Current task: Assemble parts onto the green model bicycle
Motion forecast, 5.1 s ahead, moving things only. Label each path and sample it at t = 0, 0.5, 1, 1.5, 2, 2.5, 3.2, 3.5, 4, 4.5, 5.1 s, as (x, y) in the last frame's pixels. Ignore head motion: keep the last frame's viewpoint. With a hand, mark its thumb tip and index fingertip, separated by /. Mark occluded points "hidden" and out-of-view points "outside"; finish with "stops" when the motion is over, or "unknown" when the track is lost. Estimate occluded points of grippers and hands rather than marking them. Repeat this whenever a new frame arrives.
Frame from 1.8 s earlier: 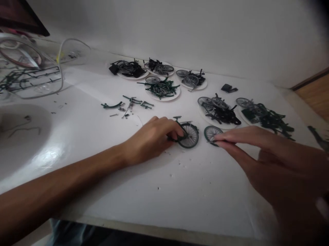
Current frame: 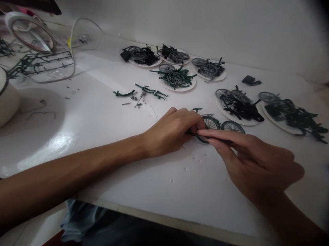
small black screwdriver: (220, 140) (219, 144) (206, 183) (227, 163) (222, 141) (220, 142) (220, 143) (219, 139) (202, 135) (204, 135) (208, 141)
right hand: (212, 137)/(205, 132) (205, 138)/(203, 138) (212, 188)/(210, 174) (225, 162)/(222, 162) (216, 139)/(211, 135) (212, 140)/(209, 134) (212, 140)/(206, 134) (211, 139)/(206, 134) (208, 138)/(195, 128) (210, 138)/(199, 123) (201, 141)/(201, 141)

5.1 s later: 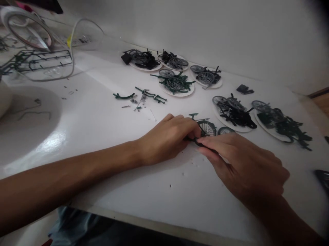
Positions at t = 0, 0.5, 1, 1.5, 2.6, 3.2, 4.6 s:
green model bicycle: (201, 128) (200, 128) (200, 124) (199, 118) (208, 133) (210, 124) (236, 119)
small black screwdriver: (207, 148) (208, 145) (207, 150) hidden (231, 163) (218, 173) (257, 146)
left hand: (185, 138)/(196, 140) (187, 139)/(197, 138) (195, 140)/(201, 138) (197, 136)/(202, 132) (203, 114)/(200, 99) (207, 127)/(201, 111) (211, 127)/(226, 123)
right hand: (200, 148)/(200, 147) (209, 149)/(220, 162) (222, 161)/(222, 171) (210, 155)/(202, 157) (233, 144)/(231, 159) (220, 152)/(220, 169) (230, 145)/(219, 134)

